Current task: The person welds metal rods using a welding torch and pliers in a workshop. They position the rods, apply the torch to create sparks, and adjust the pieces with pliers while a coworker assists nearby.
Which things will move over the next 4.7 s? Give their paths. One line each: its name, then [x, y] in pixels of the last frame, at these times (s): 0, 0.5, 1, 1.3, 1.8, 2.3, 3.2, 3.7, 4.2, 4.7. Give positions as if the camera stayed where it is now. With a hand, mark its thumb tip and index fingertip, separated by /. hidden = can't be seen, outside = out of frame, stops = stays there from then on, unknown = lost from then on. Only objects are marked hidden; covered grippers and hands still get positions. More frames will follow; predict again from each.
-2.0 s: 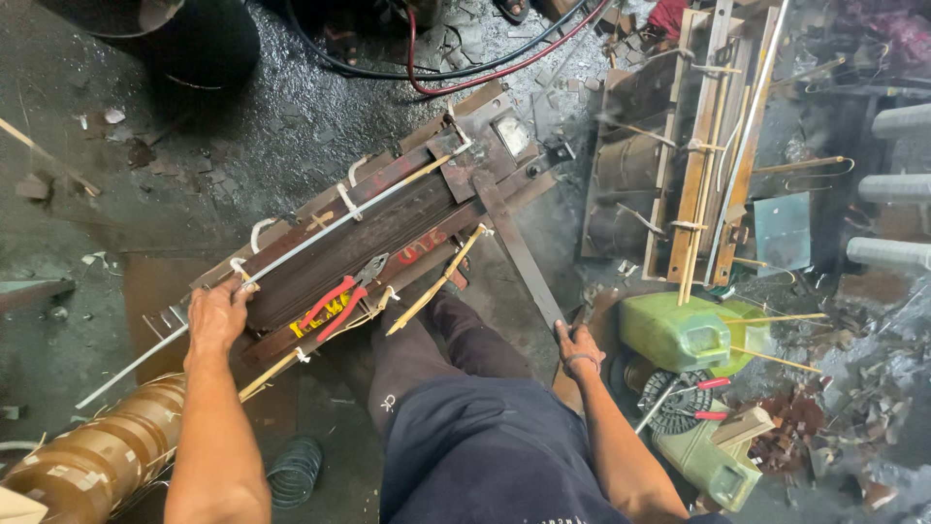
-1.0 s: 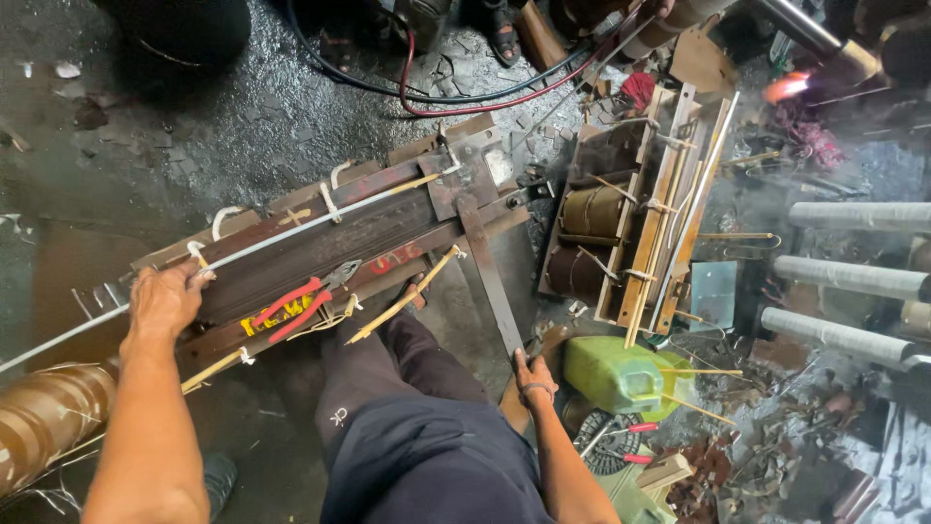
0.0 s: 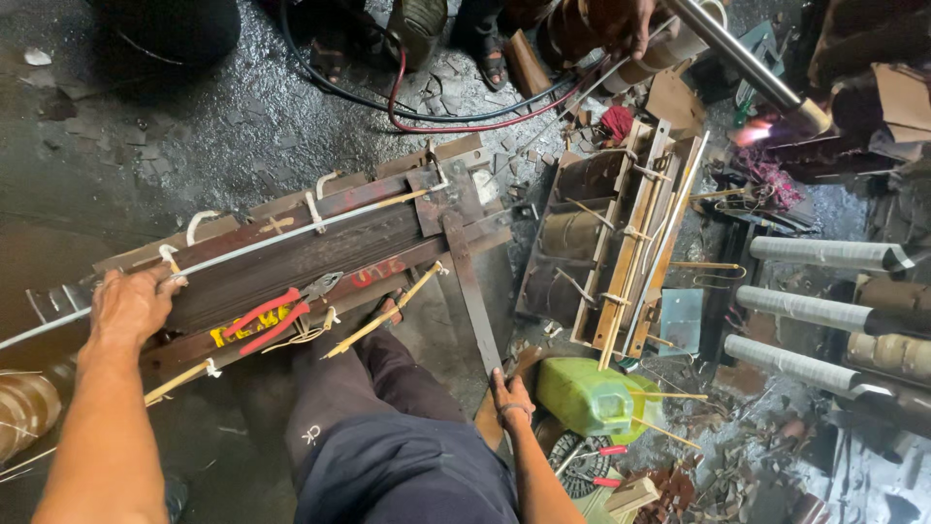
right hand: [492, 364]/[506, 377] [492, 365]/[505, 378] [493, 367]/[507, 379] [494, 368]/[507, 380] [494, 366]/[506, 376] [493, 366]/[505, 377] [479, 369]/[499, 373] [477, 379]/[501, 378] stops

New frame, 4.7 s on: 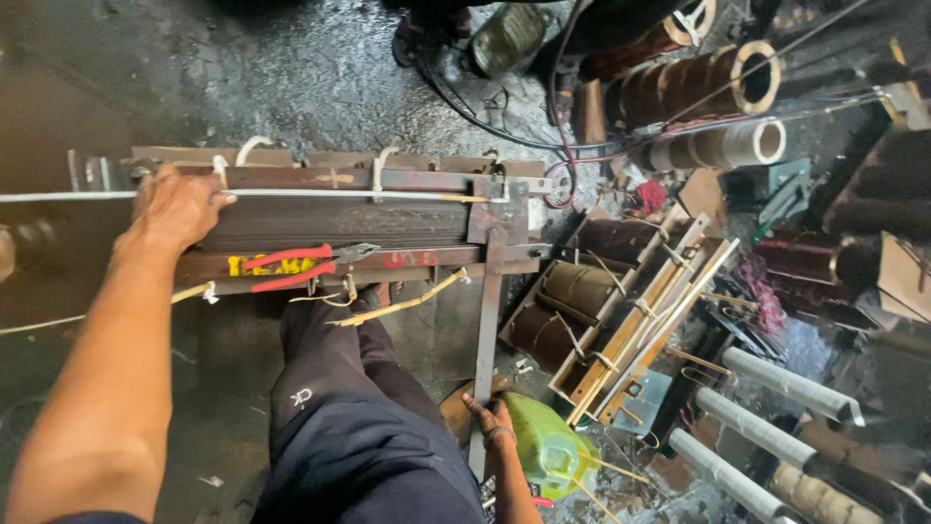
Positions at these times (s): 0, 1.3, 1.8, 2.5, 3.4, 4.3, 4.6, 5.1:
flat steel bar with square plate: [492, 284] [493, 283] [493, 284] [492, 286] [465, 308] [386, 288] [385, 297] [379, 293]
long thin silver metal rod: [255, 192] [227, 192] [265, 197] [275, 198] [226, 196] [228, 198] [231, 194] [247, 195]
left hand: [235, 197]/[225, 186] [234, 197]/[226, 183] [205, 205]/[206, 185] [198, 204]/[201, 188] [205, 204]/[207, 190] [195, 205]/[199, 194] [190, 203]/[186, 185] [281, 282]/[272, 251]
right hand: [462, 394]/[484, 396] [460, 383]/[491, 380] [465, 379]/[499, 382] [465, 388]/[484, 389] [454, 444]/[470, 442] [367, 407]/[386, 404] [362, 414]/[383, 408] [351, 414]/[381, 399]

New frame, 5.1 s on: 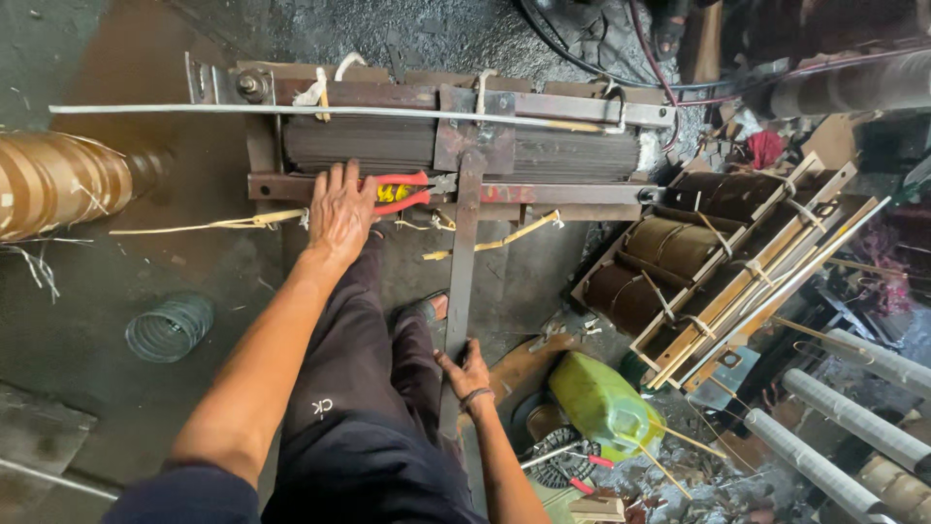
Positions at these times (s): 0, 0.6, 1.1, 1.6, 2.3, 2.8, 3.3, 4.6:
red-handled pliers: [403, 189] [402, 198] [387, 316] [670, 198] [652, 189] [615, 120] [644, 191] [533, 202]
long thin silver metal rod: [337, 111] [337, 111] [337, 111] [353, 110] [349, 128] [334, 130] [365, 134] [321, 131]
left hand: [377, 210]/[370, 176] [368, 226]/[367, 217] [369, 377]/[374, 354] [250, 134]/[233, 107] [234, 128]/[229, 132] [237, 130]/[234, 127] [240, 130]/[233, 132] [249, 128]/[245, 124]
right hand: [435, 353]/[462, 342] [461, 348]/[488, 345] [379, 377]/[400, 347] [663, 241]/[693, 224] [650, 224]/[685, 208] [586, 174]/[578, 180] [645, 223]/[688, 204] [519, 235]/[511, 246]

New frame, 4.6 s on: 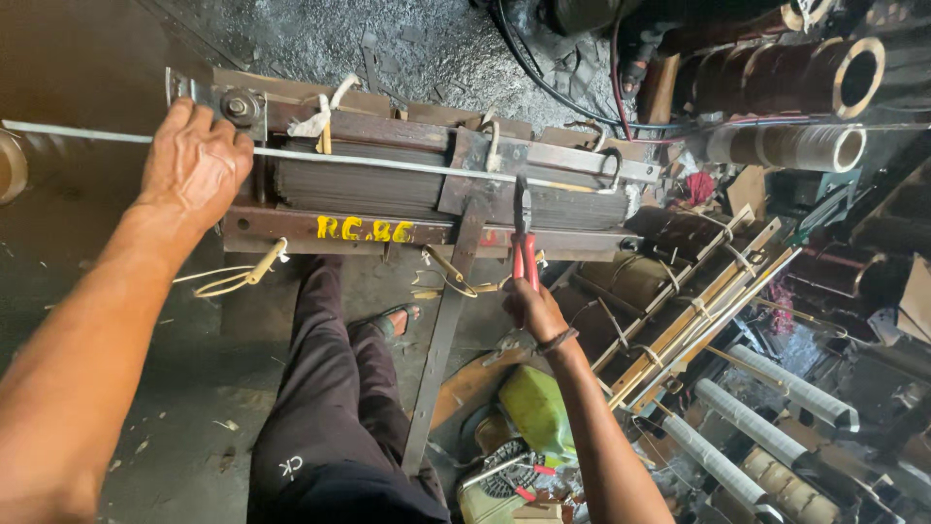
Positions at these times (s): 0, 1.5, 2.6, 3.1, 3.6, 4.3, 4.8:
red-handled pliers: [524, 242] [522, 372] [471, 418] stops
left hand: [236, 153]/[229, 147] [245, 146]/[244, 137] [252, 145]/[247, 137] [249, 140]/[250, 136] [246, 137]/[247, 138] [247, 141]/[247, 140] [255, 149]/[244, 143]
right hand: [516, 280]/[504, 288] [509, 412]/[503, 409] [466, 444]/[458, 457] stops

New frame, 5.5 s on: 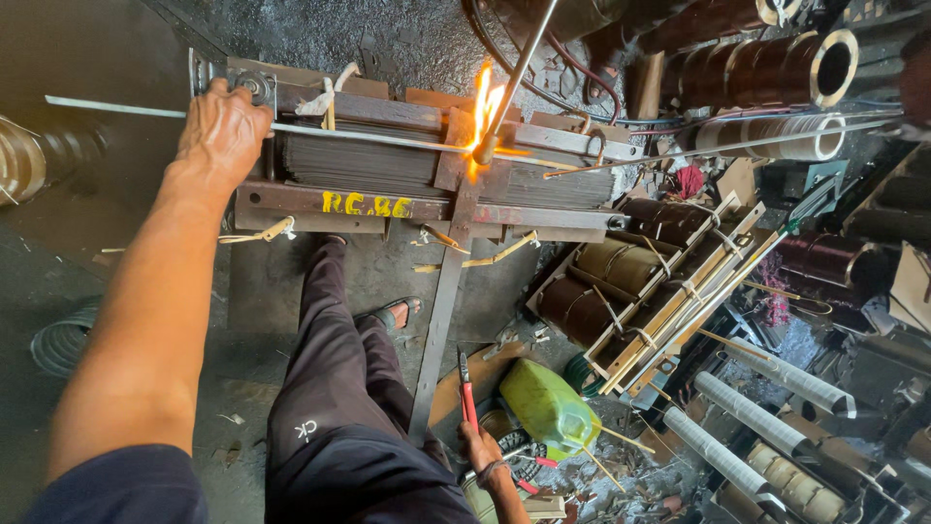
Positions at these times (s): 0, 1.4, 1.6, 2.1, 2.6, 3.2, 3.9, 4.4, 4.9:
red-handled pliers: [467, 393] [549, 222] [557, 222] [567, 221] stops
right hand: [464, 420]/[460, 430] [542, 246]/[530, 242] [551, 250]/[541, 242] [568, 245]/[555, 240] [572, 262]/[553, 239] [583, 230]/[560, 248] [591, 224]/[574, 228] [594, 223]/[576, 226] [580, 230]/[559, 245]

